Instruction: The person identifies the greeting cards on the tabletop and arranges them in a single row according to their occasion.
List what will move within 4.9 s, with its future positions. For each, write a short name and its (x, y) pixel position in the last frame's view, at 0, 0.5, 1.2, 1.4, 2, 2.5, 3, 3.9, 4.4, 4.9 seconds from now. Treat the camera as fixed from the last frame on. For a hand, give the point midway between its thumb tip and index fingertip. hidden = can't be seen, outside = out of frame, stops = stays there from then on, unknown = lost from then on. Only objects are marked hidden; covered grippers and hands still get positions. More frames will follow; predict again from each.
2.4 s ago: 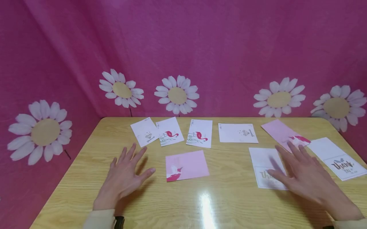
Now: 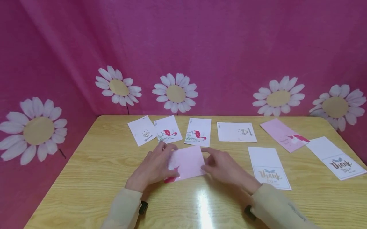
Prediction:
pink unicorn greeting card: (183, 163) (173, 169) (156, 160) (151, 158) (139, 161) (120, 166) (106, 173) (96, 179) stops
left hand: (181, 160) (171, 158) (149, 150) (145, 148) (133, 154) (117, 160) (104, 167) (95, 173) (95, 174) (97, 167)
right hand: (202, 156) (190, 157) (175, 154) (170, 154) (157, 158) (137, 167) (123, 174) (113, 177) (114, 177) (132, 169)

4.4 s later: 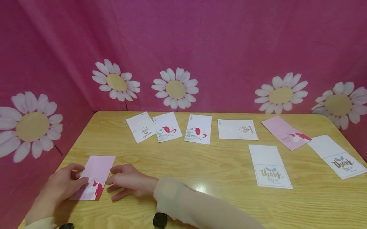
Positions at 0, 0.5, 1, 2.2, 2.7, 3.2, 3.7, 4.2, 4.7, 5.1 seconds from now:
left hand: (92, 171) (94, 164) (112, 151) (161, 145) (177, 142) (196, 139) (212, 137) (231, 140) (246, 143) (259, 139)
right hand: (112, 175) (130, 166) (155, 154) (210, 137) (226, 134) (242, 134) (257, 132) (272, 127) (284, 130) (287, 133)

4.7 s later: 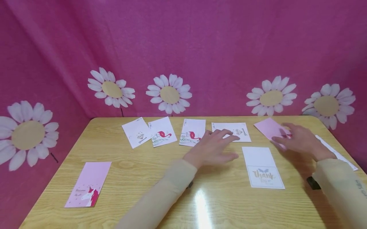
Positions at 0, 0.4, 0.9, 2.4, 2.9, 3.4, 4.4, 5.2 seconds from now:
pink unicorn greeting card: (277, 134) (277, 133) (278, 134) (261, 131) (256, 135) (247, 138) (224, 148) (201, 155)
left hand: (238, 145) (251, 141) (256, 133) (250, 131) (244, 133) (235, 133) (211, 138) (190, 144)
right hand: (275, 131) (279, 134) (281, 133) (268, 130) (265, 129) (260, 132) (239, 135) (215, 141)

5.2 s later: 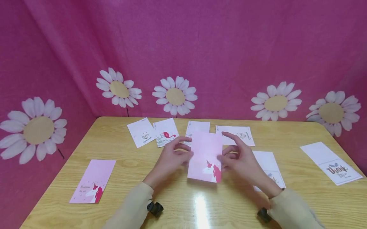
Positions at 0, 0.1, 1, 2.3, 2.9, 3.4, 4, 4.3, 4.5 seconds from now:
pink unicorn greeting card: (206, 156) (202, 157) (180, 160) (134, 175) (124, 181) (120, 182) stops
left hand: (194, 145) (192, 145) (171, 149) (131, 164) (118, 169) stops
right hand: (220, 144) (217, 144) (194, 147) (149, 159) (140, 164) (137, 167) (136, 170) stops

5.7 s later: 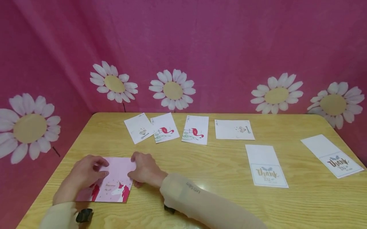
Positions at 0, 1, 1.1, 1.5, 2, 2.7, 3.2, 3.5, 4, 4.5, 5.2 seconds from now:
white diamond greeting card: (139, 128) (139, 128) (139, 128) (139, 128) (139, 128) (137, 128) (140, 124) (148, 126) (162, 138) (170, 151) (174, 169)
left hand: (114, 166) (116, 165) (116, 165) (123, 147) (128, 123) (134, 119) (135, 113) (143, 113) (155, 122) (163, 132) (170, 148)
right hand: (134, 167) (147, 169) (150, 168) (154, 149) (155, 139) (155, 140) (160, 130) (165, 122) (174, 121) (180, 131) (184, 149)

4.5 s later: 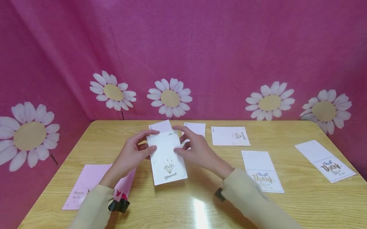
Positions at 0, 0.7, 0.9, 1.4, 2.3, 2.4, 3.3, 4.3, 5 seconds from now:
white diamond greeting card: (167, 158) (171, 176) (172, 179) (166, 185) (150, 186) stops
left hand: (161, 139) (167, 154) (167, 156) (161, 161) (147, 175) (146, 176) (146, 176) (147, 173) (169, 155)
right hand: (177, 138) (181, 156) (182, 159) (177, 165) (162, 166) (162, 167) (163, 191) (161, 184) (192, 157)

